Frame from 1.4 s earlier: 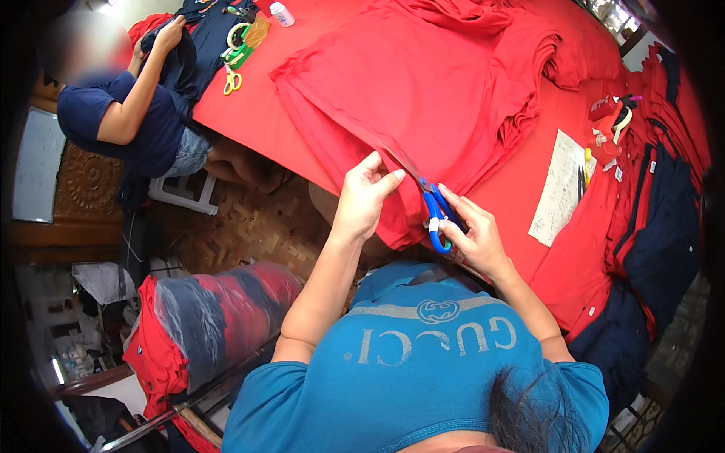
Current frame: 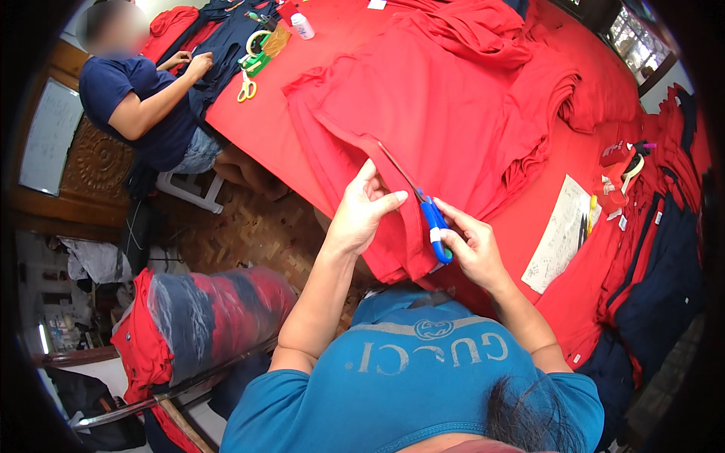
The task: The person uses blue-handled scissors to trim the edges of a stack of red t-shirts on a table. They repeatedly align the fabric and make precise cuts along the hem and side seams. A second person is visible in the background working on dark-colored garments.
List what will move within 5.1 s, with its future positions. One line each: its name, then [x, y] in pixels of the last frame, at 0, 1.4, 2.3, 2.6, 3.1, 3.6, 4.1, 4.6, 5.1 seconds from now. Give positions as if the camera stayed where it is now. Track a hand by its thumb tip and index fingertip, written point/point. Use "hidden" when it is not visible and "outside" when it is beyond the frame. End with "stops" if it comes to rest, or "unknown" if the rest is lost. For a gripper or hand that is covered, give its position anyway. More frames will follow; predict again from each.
blue-handled scissors: [423, 200] [419, 182] [412, 168] [415, 167] [411, 167] [411, 162] [412, 160] [414, 159] [407, 157]
red t-shirt: [413, 119] [419, 111] [424, 107] stops
left hand: [405, 186]/[402, 156] [384, 150]/[377, 121] [379, 135]/[377, 110] [380, 131]/[378, 111] [370, 137]/[368, 115] [380, 141]/[374, 113] [376, 135]/[370, 105] [371, 128]/[370, 112] [365, 128]/[366, 113]
right hand: [440, 234]/[436, 203] [435, 215]/[433, 185] [429, 198]/[426, 168] [429, 197]/[426, 168] [427, 201]/[425, 171] [428, 194]/[420, 168] [427, 194]/[422, 166] [432, 189]/[428, 161] [418, 189]/[424, 151]

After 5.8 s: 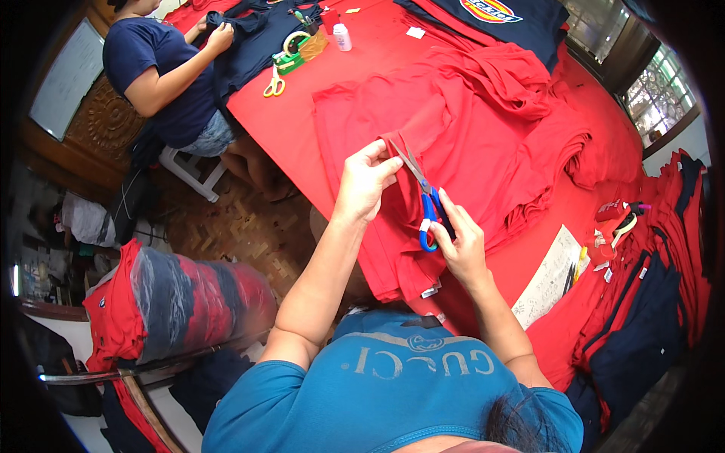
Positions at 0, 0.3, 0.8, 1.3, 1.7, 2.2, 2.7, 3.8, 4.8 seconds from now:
blue-handled scissors: [426, 191] [427, 190] [437, 239] [365, 251] [392, 271] [506, 267] [490, 196] [427, 293] [410, 307]
red t-shirt: [449, 138] [449, 140] [425, 154] [418, 157] [422, 168] [464, 171] [457, 149] stops
left hand: [399, 159]/[401, 142] [401, 161]/[403, 141] [295, 74]/[295, 66] [302, 87]/[298, 85] [308, 86]/[305, 91] [364, 222]/[347, 231] [344, 120]/[346, 103] [381, 281]/[374, 291] [384, 276]/[389, 263]
right hand: [432, 223]/[443, 190] [437, 225]/[436, 200] [435, 271]/[441, 226] [383, 273]/[377, 242] [405, 289]/[394, 262] [492, 275]/[511, 258] [491, 217]/[502, 194] [420, 316]/[431, 291] [411, 342]/[415, 313]

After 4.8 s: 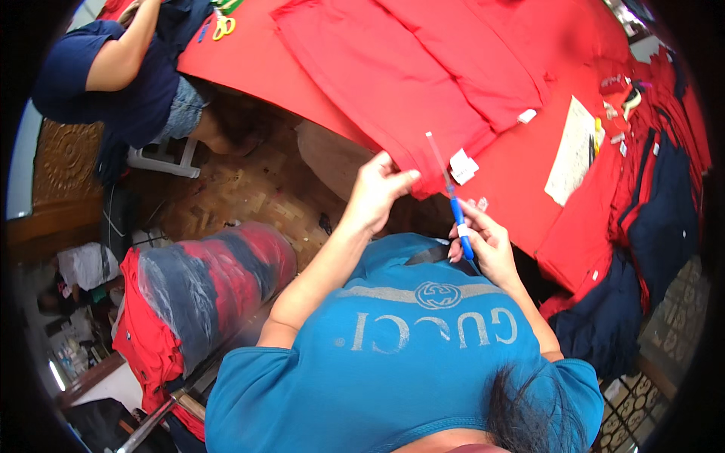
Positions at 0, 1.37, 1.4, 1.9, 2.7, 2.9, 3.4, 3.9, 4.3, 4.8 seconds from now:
blue-handled scissors: [452, 197] [378, 53] [378, 52] [384, 53] [384, 46] [382, 44] [392, 47] [392, 50] [389, 38] [384, 46]
red t-shirt: [385, 91] [370, 50] [370, 51] [372, 50] [375, 47] [376, 47] [379, 48] [379, 49] [379, 52] [380, 56]
left hand: [415, 169]/[415, 155] [331, 28]/[331, 15] [332, 30]/[333, 16] [347, 29]/[342, 14] [350, 26]/[344, 4] [348, 22]/[342, 6] [356, 23]/[348, 6] [344, 16]/outside [335, 15]/[337, 6] [342, 21]/[339, 15]
right hand: [465, 236]/[458, 203] [397, 85]/[393, 45] [398, 86]/[394, 45] [405, 83]/[397, 48] [403, 75]/[398, 40] [404, 78]/[397, 39] [412, 77]/[404, 48] [416, 77]/[404, 45] [412, 71]/[406, 32] [407, 75]/[401, 43]

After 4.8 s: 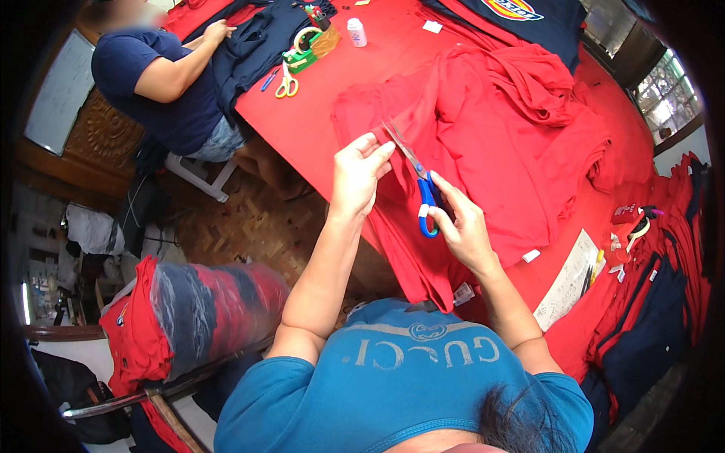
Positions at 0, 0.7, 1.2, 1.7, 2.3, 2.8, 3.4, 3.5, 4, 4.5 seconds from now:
blue-handled scissors: [421, 176] [431, 266] [523, 259] [462, 293] [486, 268] [448, 304] [407, 181] [391, 166] [386, 159] [393, 164]
red t-shirt: [419, 159] [405, 170] [513, 153] stops
red t-shirt: hidden hidden [421, 207] [418, 198] [417, 206] [426, 191] [417, 162] [415, 157] stops
left hand: [390, 144]/[390, 135] [310, 80]/[301, 80] [399, 191]/[376, 193] [428, 297]/[429, 289] [417, 268]/[420, 272] [379, 147]/[392, 148] [348, 137]/[349, 125] [352, 137]/[354, 122] [364, 140]/[364, 122] [369, 140]/[366, 123]
right hand: [434, 209]/[436, 176] [447, 285]/[443, 251] [518, 268]/[528, 234] [454, 317]/[466, 289] [471, 299]/[490, 264] [463, 328]/[458, 299] [416, 205]/[420, 176] [400, 192]/[406, 162] [395, 188]/[399, 154] [405, 190]/[405, 161]

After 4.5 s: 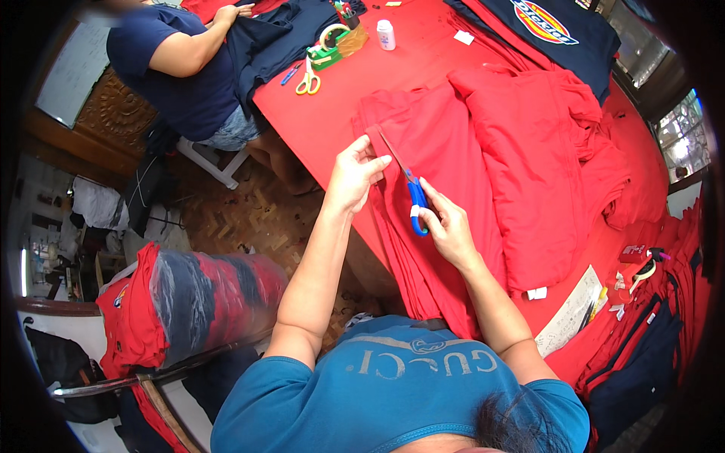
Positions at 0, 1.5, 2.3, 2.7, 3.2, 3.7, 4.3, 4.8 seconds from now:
blue-handled scissors: [411, 181] [430, 187] [430, 191] [428, 194] [436, 276] [631, 288] [467, 302] [482, 328]
red t-shirt: [436, 173] [445, 173] [447, 173] [445, 175] [423, 189] [537, 196] [531, 199] [531, 199]
red t-shirt: hidden hidden hidden hidden hidden [450, 234] [436, 226] [434, 232]
left hand: [389, 155]/[388, 136] [397, 154]/[403, 147] [403, 166]/[407, 148] [405, 169]/[406, 153] [330, 129]/[324, 122] [509, 60]/[514, 64] [426, 276]/[413, 279] [431, 296]/[422, 300]
right hand: [420, 209]/[424, 179] [438, 219]/[441, 188] [438, 224]/[444, 190] [440, 223]/[443, 192] [444, 315]/[450, 266] [607, 297]/[630, 283] [460, 319]/[475, 294] [466, 353]/[486, 327]

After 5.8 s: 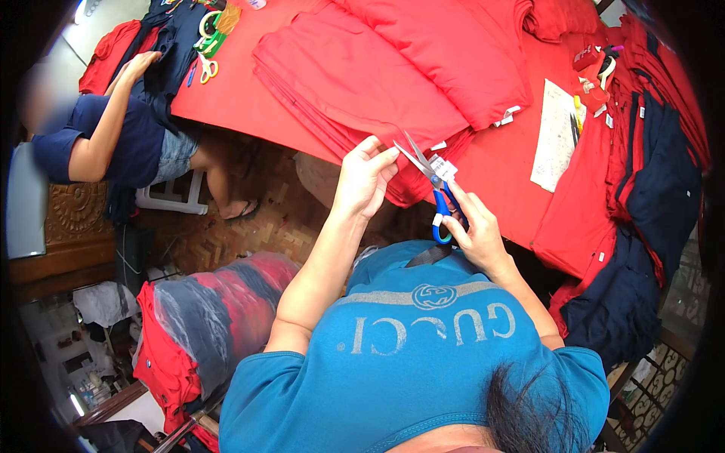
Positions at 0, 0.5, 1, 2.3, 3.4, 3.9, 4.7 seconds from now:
blue-handled scissors: [436, 182] [436, 183] [432, 173] [424, 121] [343, 82] [340, 77] [337, 69]
red t-shirt: [362, 91] [360, 89] [360, 88] [349, 85] [342, 66] [339, 60] [338, 51]
left hand: [394, 151]/[391, 143] [399, 150]/[399, 141] [403, 150]/[399, 147] [390, 145]/[388, 130] [299, 72]/[298, 67] [305, 65]/[302, 58] [305, 55]/[304, 47]
right hand: [445, 221]/[450, 182] [449, 217]/[446, 179] [446, 206]/[441, 171] [421, 150]/[426, 109] [363, 104]/[356, 74] [359, 97]/[353, 72] [357, 91]/[351, 64]

